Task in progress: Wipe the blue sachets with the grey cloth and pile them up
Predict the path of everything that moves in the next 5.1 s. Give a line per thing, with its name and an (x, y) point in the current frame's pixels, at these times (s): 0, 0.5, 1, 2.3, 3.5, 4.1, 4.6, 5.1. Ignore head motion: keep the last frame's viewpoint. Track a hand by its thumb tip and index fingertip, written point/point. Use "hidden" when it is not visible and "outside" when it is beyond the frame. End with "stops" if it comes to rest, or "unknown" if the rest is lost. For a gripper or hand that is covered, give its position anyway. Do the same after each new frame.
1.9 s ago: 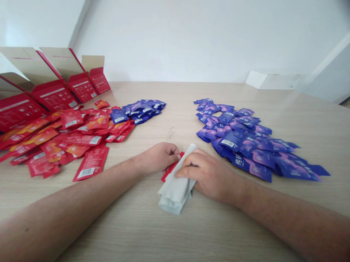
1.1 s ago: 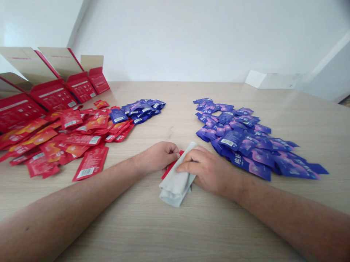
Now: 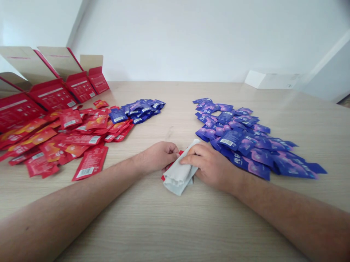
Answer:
folded grey cloth: (181, 170) (178, 176) (178, 179) (178, 176) (179, 169) (187, 178) (193, 175) (194, 176)
red sachet: (170, 167) (169, 167) (169, 169) (168, 168) (94, 119) stops
blue sachet: (205, 133) (205, 133) (205, 133) (205, 133) (205, 133) (205, 133) (205, 133) (196, 141)
right hand: (193, 168)/(179, 165) (191, 170)/(178, 169) (190, 172)/(178, 170) (191, 171)/(178, 169) (196, 164)/(177, 159) (199, 170)/(185, 168) (204, 168)/(193, 165) (205, 168)/(194, 166)

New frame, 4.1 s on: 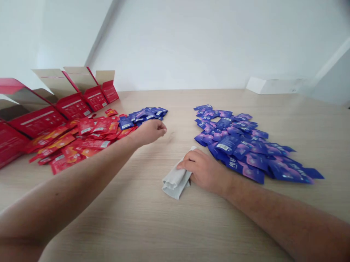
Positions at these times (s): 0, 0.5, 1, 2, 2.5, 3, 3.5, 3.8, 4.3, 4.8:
folded grey cloth: (178, 177) (185, 175) (185, 175) (173, 167) (172, 170) (169, 185) (171, 176) (169, 183) (173, 169) (172, 177)
blue sachet: (203, 139) (203, 139) (194, 146) (172, 165) (172, 165) (170, 171) (171, 169) (170, 171) (173, 164) (171, 170)
left hand: (165, 132)/(164, 132) (209, 133)/(205, 135) unknown
right hand: (189, 170)/(177, 168) (195, 169)/(185, 167) (195, 169)/(185, 167) (182, 164)/(171, 161) (179, 168)/(169, 166) (177, 175)/(169, 173) (180, 172)/(170, 170) (178, 174)/(170, 173) (181, 169)/(171, 168) (181, 171)/(171, 170)

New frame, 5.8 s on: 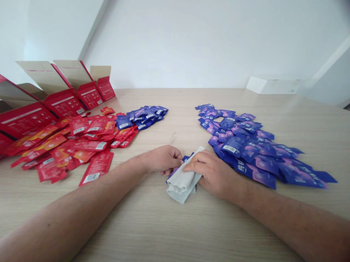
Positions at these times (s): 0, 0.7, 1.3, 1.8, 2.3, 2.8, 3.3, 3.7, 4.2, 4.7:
folded grey cloth: (185, 178) (184, 178) (181, 187) (183, 181) (179, 191) (184, 176) (181, 186) (180, 191) (182, 178) (181, 185)

